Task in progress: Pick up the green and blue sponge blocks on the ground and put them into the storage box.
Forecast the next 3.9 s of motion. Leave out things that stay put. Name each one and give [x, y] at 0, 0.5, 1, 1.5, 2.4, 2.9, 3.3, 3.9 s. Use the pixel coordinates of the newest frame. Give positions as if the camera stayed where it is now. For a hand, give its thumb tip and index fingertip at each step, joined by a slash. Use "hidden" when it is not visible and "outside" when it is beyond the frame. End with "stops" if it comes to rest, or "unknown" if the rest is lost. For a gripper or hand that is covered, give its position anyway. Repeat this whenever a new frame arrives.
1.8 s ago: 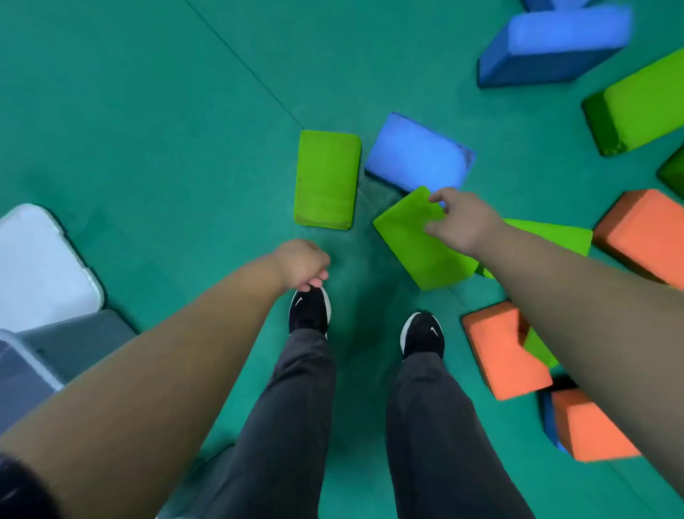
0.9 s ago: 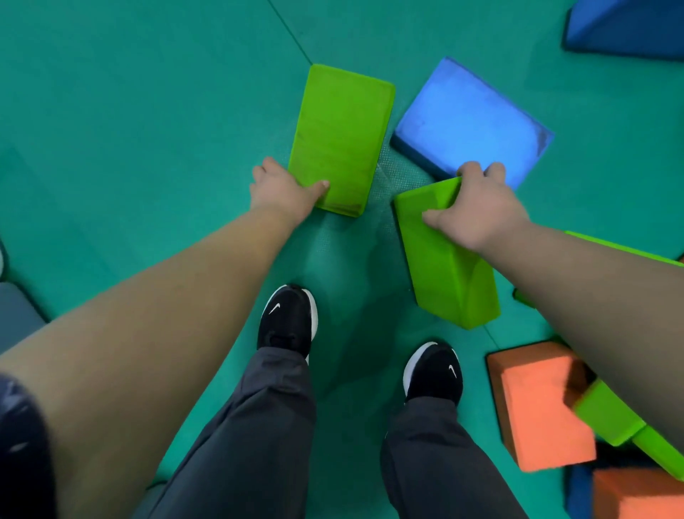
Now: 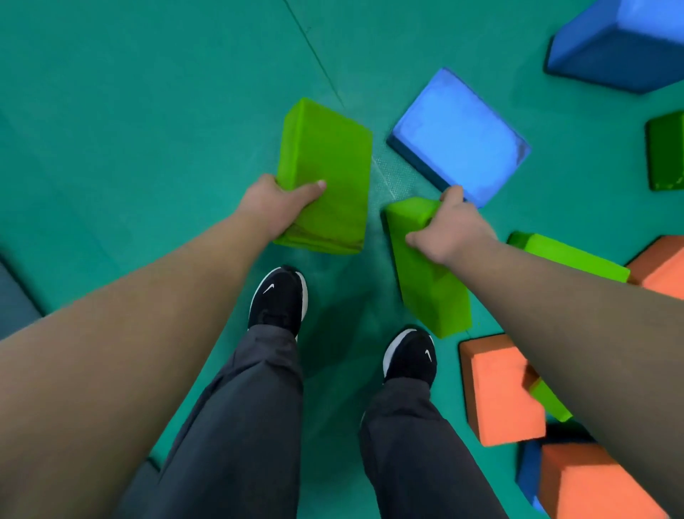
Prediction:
green sponge block: [325, 177] [80, 342] outside outside outside stops
green sponge block: [427, 265] [270, 242] outside outside outside stops
left hand: [324, 184]/[291, 191] [57, 377]/[47, 387] outside outside outside [83, 483]/[98, 487] [397, 242]/[399, 254] [496, 227]/[486, 237]
right hand: [410, 238]/[445, 207] [163, 278]/[203, 184] outside outside outside [210, 378]/[244, 352] [613, 237]/[609, 248] [554, 304]/[568, 322]

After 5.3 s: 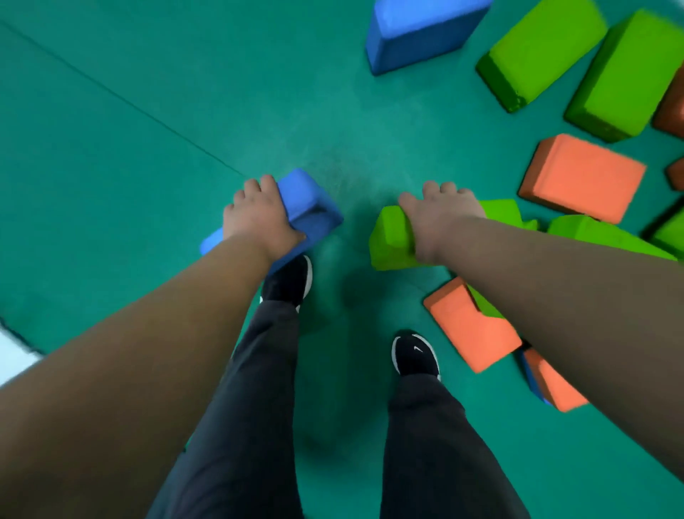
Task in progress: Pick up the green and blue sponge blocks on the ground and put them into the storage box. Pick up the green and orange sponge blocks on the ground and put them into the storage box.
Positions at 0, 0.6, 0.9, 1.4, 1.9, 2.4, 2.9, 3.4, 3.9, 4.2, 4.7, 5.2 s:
blue sponge block: [280, 217] [189, 486] outside outside outside outside stops
green sponge block: [438, 233] [233, 420] outside outside outside outside stops
green sponge block: [486, 302] [486, 302] [486, 302] [486, 302] [486, 302] [486, 302] [486, 302] [486, 302] [486, 302] [486, 302] [486, 302] [503, 274]
green sponge block: [598, 233] [598, 233] [598, 233] [598, 233] [598, 233] [598, 233] [598, 233] [598, 233] [598, 233] [598, 233] [598, 233] [558, 259]
left hand: [303, 236]/[267, 198] outside outside outside outside outside outside [366, 335]/[359, 332] [444, 326]/[431, 331] [467, 338]/[458, 344] [504, 292]/[493, 278] [509, 296]/[488, 255]
right hand: [422, 242]/[411, 205] [191, 481]/[173, 403] outside outside outside outside [236, 479]/[240, 438] [506, 296]/[523, 286] [538, 370]/[541, 372] [604, 416]/[599, 407] [578, 334]/[590, 321] [543, 302]/[545, 271]

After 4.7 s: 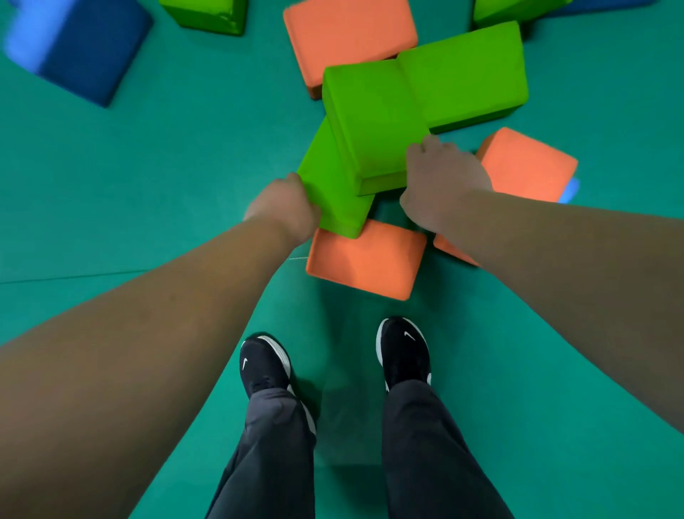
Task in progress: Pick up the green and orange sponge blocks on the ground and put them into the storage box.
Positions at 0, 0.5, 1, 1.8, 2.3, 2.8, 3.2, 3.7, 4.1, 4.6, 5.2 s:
green sponge block: [335, 182] [335, 184] [327, 196] [109, 446] outside outside outside outside stops
green sponge block: [376, 125] [379, 125] [384, 129] [102, 325] outside outside outside outside stops
left hand: [309, 206]/[295, 199] [342, 203]/[300, 179] [330, 196]/[275, 182] outside outside outside outside outside outside outside [213, 266]/[225, 278]
right hand: [412, 187]/[419, 162] [371, 182]/[345, 150] [376, 193]/[347, 145] [15, 430]/outside outside outside outside outside outside outside [349, 195]/[364, 187]

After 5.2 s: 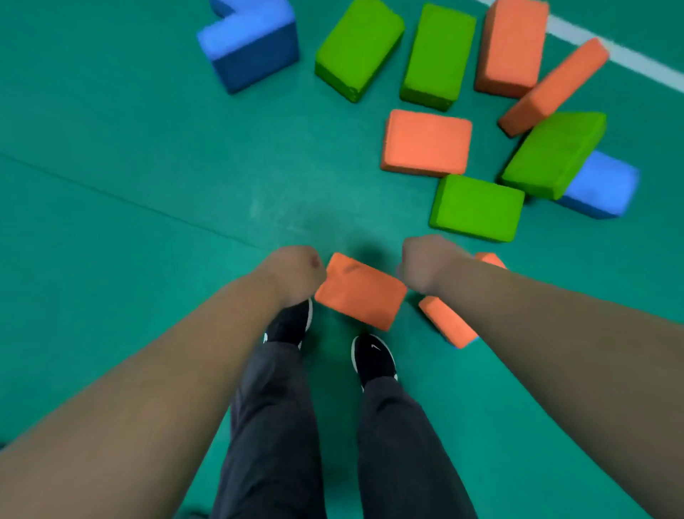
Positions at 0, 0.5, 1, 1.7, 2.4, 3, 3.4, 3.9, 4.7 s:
orange sponge block: [360, 291] [360, 291] [362, 296] [361, 298] [443, 240] [547, 433] outside outside outside
orange sponge block: [457, 310] [457, 310] [474, 294] [446, 310] [504, 289] [533, 507] outside outside outside
left hand: [316, 268]/[312, 276] [378, 271]/[367, 274] [409, 291]/[413, 285] [391, 279]/[399, 266] [440, 256]/[461, 215] [586, 510]/[567, 415] outside outside outside
right hand: [407, 263]/[412, 260] [436, 309]/[439, 317] [473, 278]/[480, 274] [446, 299]/[475, 286] [495, 295]/[537, 262] [533, 507]/[564, 509] outside outside outside

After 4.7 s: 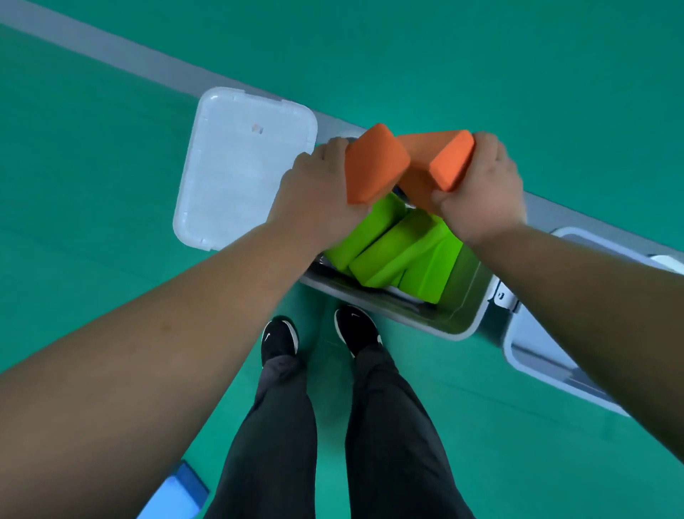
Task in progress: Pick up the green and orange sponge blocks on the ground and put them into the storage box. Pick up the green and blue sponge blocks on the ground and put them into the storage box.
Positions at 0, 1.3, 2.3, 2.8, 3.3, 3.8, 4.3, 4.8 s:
orange sponge block: [372, 168] [347, 240] stops
orange sponge block: [434, 167] [454, 283] stops
blue sponge block: [174, 495] [174, 495] [174, 495] [174, 495] [162, 497] [161, 506] [147, 513] [156, 444]
green sponge block: outside outside outside outside outside outside outside [118, 457]
left hand: [369, 205]/[346, 151] [338, 291]/[334, 274] outside outside outside outside outside [115, 499]/[77, 504]
right hand: [437, 194]/[470, 153] [390, 282]/[395, 277] outside outside outside outside outside [137, 465]/[133, 428]

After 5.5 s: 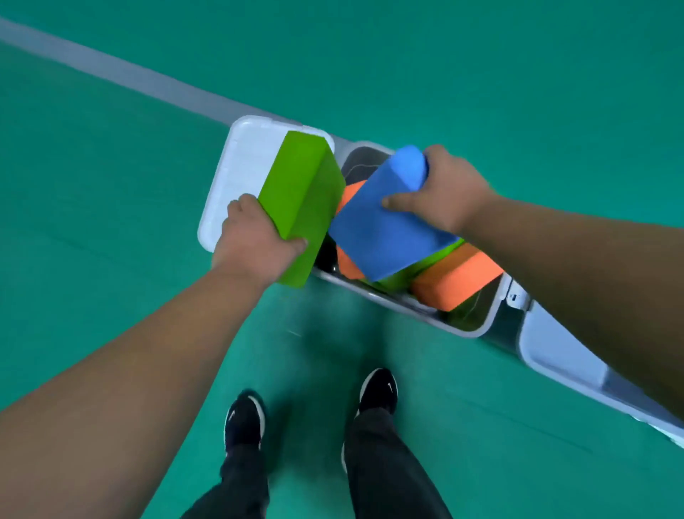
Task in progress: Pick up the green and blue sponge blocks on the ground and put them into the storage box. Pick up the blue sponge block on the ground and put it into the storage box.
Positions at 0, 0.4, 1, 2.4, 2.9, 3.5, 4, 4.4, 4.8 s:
blue sponge block: [391, 216] [483, 184] [469, 220] [599, 465] hidden hidden hidden hidden hidden
green sponge block: [301, 205] [424, 139] [430, 187] hidden hidden hidden hidden hidden hidden
left hand: [306, 245]/[258, 215] [407, 197]/[377, 156] [389, 237]/[383, 188] outside outside outside outside outside outside
right hand: [384, 201]/[420, 171] [481, 217]/[508, 183] [457, 239]/[464, 235] outside outside outside outside outside outside

